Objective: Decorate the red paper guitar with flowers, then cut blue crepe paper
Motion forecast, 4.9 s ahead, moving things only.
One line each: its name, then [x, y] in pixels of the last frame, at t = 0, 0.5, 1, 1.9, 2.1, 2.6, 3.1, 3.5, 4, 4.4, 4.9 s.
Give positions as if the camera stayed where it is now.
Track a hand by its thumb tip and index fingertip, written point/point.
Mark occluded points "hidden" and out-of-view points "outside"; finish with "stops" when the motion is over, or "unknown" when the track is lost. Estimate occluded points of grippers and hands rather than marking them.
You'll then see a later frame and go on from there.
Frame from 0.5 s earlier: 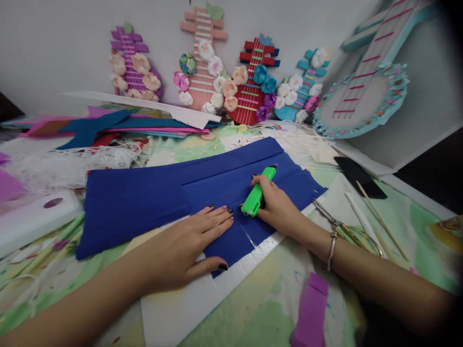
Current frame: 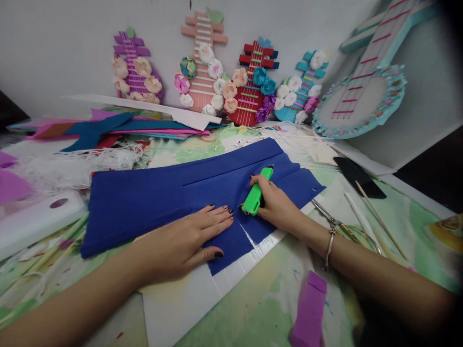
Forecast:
green utility knife: [258, 191] [257, 190] [255, 185] [257, 183] [257, 183] [264, 182] [269, 201] stops
gold-handled scissors: [345, 230] [345, 230] [345, 230] [345, 230] [345, 230] [345, 230] [345, 230] [347, 238] [367, 254] [335, 311] [275, 280]
blue crepe paper sheet: [200, 199] [201, 198] [203, 197] [204, 196] [204, 196] [206, 194] [197, 196] [195, 199] [192, 200] [191, 198] [187, 197]
left hand: [220, 251]/[236, 223] [220, 256]/[235, 223] [223, 253]/[234, 217] [218, 259]/[233, 217] [215, 273]/[232, 222] [217, 244]/[233, 232] [216, 237]/[238, 229] [231, 261]/[232, 260] [234, 269]/[237, 260] [234, 274]/[238, 262] [234, 277]/[241, 260]
right hand: [250, 207]/[249, 188] [251, 207]/[250, 188] [246, 199]/[249, 181] [247, 198]/[250, 181] [248, 198]/[250, 180] [264, 198]/[253, 179] [333, 216]/[315, 202] [353, 243]/[349, 234] [367, 262]/[350, 230] [307, 286]/[299, 291] [259, 251]/[269, 272]

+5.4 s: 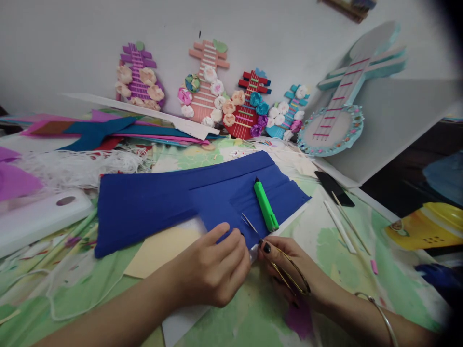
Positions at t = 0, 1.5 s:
left hand: [244, 265]/[248, 254] [250, 248]/[249, 240]

